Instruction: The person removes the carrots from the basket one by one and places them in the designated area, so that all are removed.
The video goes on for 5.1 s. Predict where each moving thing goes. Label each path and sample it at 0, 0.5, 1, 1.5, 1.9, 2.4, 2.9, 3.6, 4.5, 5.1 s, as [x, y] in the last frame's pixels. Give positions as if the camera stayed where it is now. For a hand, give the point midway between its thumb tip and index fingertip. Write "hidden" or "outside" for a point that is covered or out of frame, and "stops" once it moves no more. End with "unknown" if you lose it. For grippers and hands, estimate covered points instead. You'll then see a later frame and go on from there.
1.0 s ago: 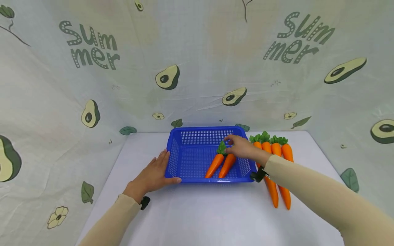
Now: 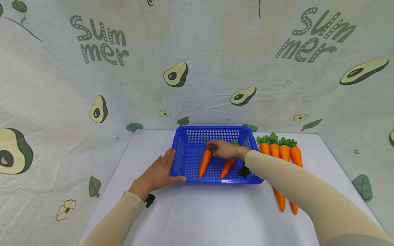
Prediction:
orange toy carrot with green leaves: [206, 161] [205, 161] [202, 161] [199, 161] [190, 161] [187, 161] [189, 158] [217, 145] [256, 143] [288, 150]

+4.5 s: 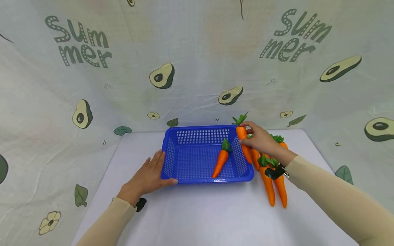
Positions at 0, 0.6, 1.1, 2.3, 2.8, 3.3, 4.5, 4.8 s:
orange toy carrot with green leaves: [244, 141] [275, 147] [295, 163] [293, 182] [291, 182] [289, 181] [290, 195] [290, 195]
right hand: [242, 135] [273, 141] [294, 157] [294, 176] [292, 176] [295, 174] [233, 142] [227, 148]

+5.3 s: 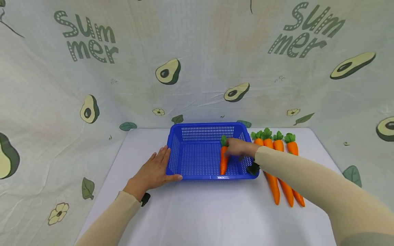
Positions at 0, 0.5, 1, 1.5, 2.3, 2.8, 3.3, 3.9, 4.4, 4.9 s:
orange toy carrot with green leaves: [224, 157] [217, 158] [214, 157] [215, 145] [233, 138] [247, 137] [268, 139] [298, 156] [311, 176] [311, 179]
right hand: [226, 151] [216, 152] [210, 152] [212, 139] [231, 131] [245, 129] [267, 131] [299, 150] [313, 170] [312, 172]

